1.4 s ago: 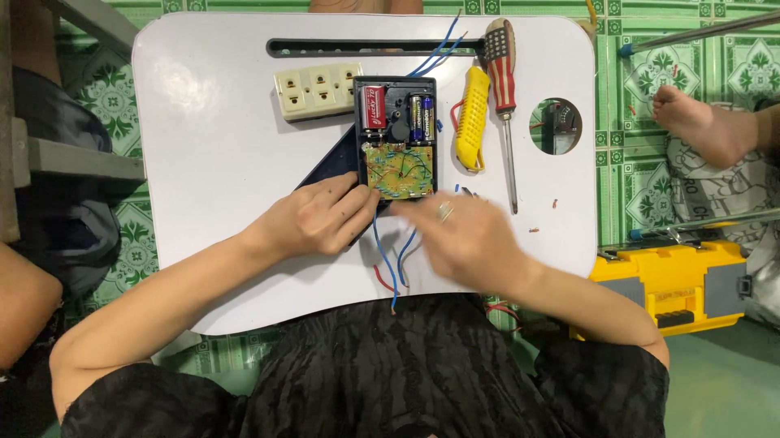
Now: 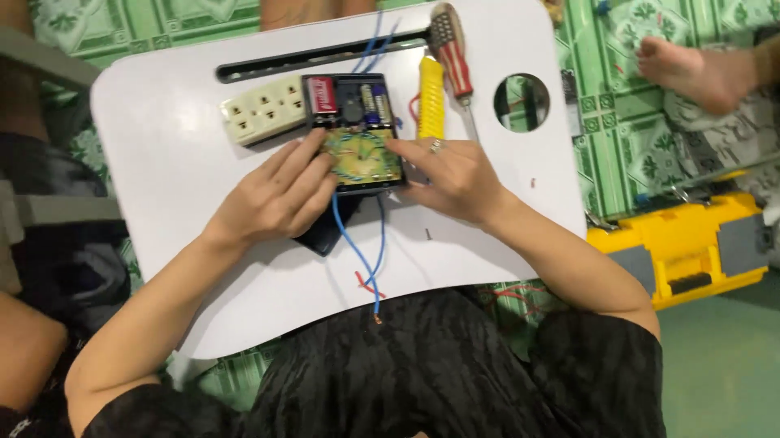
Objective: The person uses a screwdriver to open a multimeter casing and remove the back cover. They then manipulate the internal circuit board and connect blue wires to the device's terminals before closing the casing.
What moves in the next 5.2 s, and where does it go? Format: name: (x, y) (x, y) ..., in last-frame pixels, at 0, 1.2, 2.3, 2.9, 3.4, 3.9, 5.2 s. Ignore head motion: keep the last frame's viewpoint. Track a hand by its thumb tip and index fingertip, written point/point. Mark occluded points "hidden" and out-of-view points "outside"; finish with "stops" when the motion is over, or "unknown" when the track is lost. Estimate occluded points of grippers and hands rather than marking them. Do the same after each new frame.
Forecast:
analog multimeter body: (352, 134) (373, 133) (313, 133) (323, 138) (325, 141) (330, 140) (376, 187)
blue wire: (358, 253) (359, 274) (309, 287) (312, 291) (311, 295) (312, 295) (278, 239)
blue wire: (383, 243) (402, 241) (427, 285) (433, 278) (443, 277) (447, 276) (446, 226)
left hand: (334, 185)/(338, 172) (340, 203)/(343, 200) (274, 200)/(303, 196) (282, 208)/(308, 206) (289, 208)/(310, 210) (293, 212)/(311, 214) (314, 220)/(318, 194)
right hand: (394, 179)/(388, 144) (418, 178)/(432, 170) (396, 249)/(393, 256) (395, 236)/(383, 245) (394, 249)/(397, 247) (388, 252)/(395, 247) (457, 222)/(435, 210)

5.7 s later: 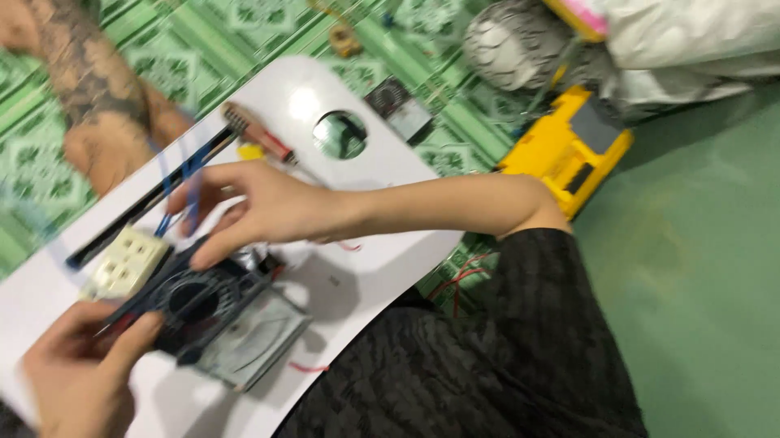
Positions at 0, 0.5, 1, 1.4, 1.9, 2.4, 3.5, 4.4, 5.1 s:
analog multimeter body: (213, 316) (248, 306) (249, 311) (253, 315) (250, 324) (251, 326) (239, 334) stops
blue wire: (43, 231) (141, 251) (156, 239) (165, 236) (158, 244) (156, 252) (164, 243) stops
blue wire: (195, 183) (228, 195) (223, 195) (226, 199) (211, 206) (212, 210) (205, 223) stops
left hand: (155, 312)/(128, 309) (211, 304)/(195, 300) (210, 310)/(198, 299) (213, 308)/(187, 277) (214, 313)/(160, 268) (217, 316)/(187, 282) (211, 318)/(169, 279) stops
right hand: (196, 262)/(171, 212) (238, 263)/(215, 224) (228, 238)/(212, 221) (222, 222)/(212, 212) (212, 232)/(196, 220) (219, 246)/(195, 222) (218, 250)/(184, 234) (213, 249)/(186, 236) (216, 251)/(188, 240)

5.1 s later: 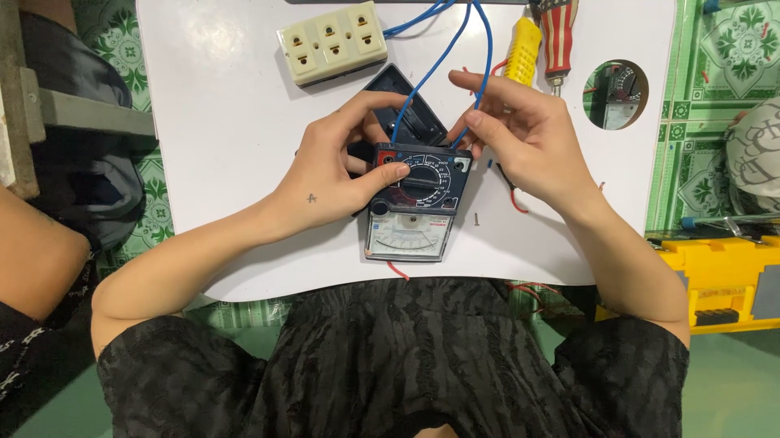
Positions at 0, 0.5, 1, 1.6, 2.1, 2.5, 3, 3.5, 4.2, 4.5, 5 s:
analog multimeter body: (416, 203) (416, 204) (417, 205) (415, 204) (417, 201) (416, 200) (419, 186) (424, 175) stops
blue wire: (435, 66) (434, 66) (438, 64) (442, 64) (447, 67) (425, 71) (399, 65) (413, 56) stops
blue wire: (487, 71) (488, 72) (488, 71) (486, 74) (489, 76) (486, 79) (509, 71) (478, 67) stops
left hand: (406, 168)/(406, 105) (407, 170)/(404, 108) (408, 169)/(403, 109) (408, 168)/(406, 109) (409, 165)/(402, 123) (408, 166)/(396, 124) (405, 154)/(384, 105) (405, 145)/(397, 110) (407, 136)/(398, 100) (408, 136)/(400, 105) (407, 134)/(403, 115)
right hand: (469, 114)/(451, 77) (468, 116)/(451, 79) (468, 115)/(449, 79) (465, 118)/(449, 88) (467, 117)/(450, 89) (466, 117)/(450, 90) (491, 90)/(494, 69) (470, 148)/(468, 132) (468, 143)/(465, 133) stops

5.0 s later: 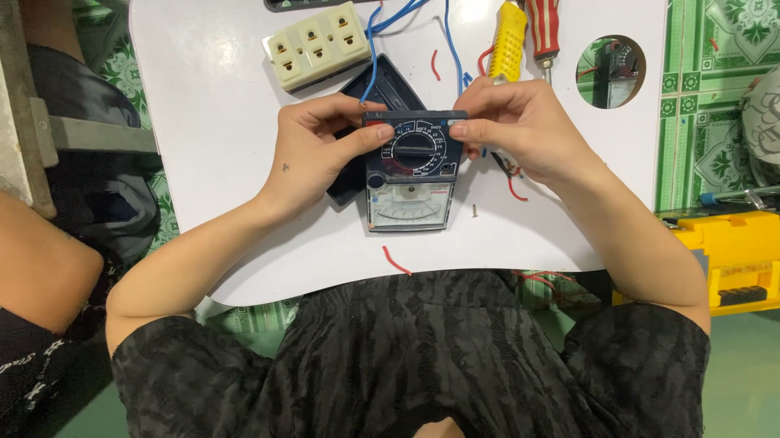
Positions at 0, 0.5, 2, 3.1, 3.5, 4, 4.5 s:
analog multimeter body: (413, 170) (444, 214) (447, 41) (463, 86) (585, 10) (545, 43) (542, 44)
dark plastic back cover: (375, 103) (375, 103) (375, 103) (375, 103) (359, 139) (369, 164) (375, 177)
left hand: (388, 130)/(384, 111) (392, 254)/(394, 239) (377, 146)/(357, 48) (400, 175)/(407, 97) (364, 103)/(344, 90) (368, 114)/(359, 84) (371, 121)/(392, 75)
right hand: (453, 132)/(451, 124) (502, 240)/(497, 219) (463, 152)/(466, 86) (495, 84)/(495, 41) (639, 14)/outside (588, 32)/outside (583, 21)/outside

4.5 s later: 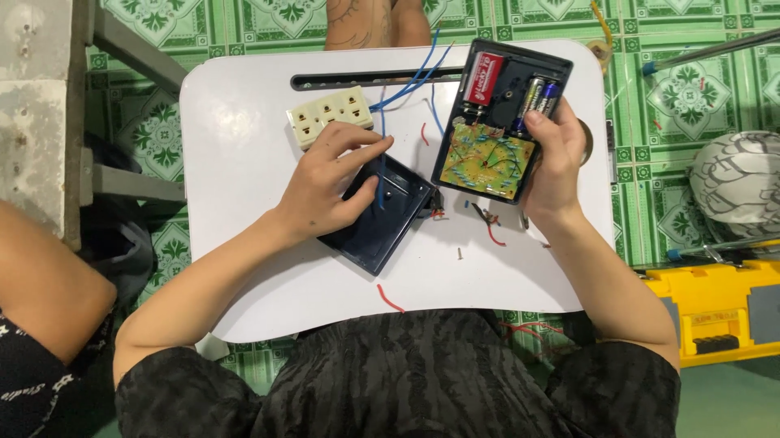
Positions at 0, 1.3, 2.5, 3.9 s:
analog multimeter body: (502, 122) (491, 130) (518, 123) (427, 190)
dark plastic back cover: (378, 213) (413, 210) (419, 188) (367, 203)
left hand: (374, 173)/(392, 140) (412, 229)/(432, 194) (358, 146)/(359, 124) (395, 244)/(389, 133)
right hand: (529, 107)/(524, 92) (521, 122)/(518, 103) (580, 114)/(501, 92) (404, 247)/(441, 153)

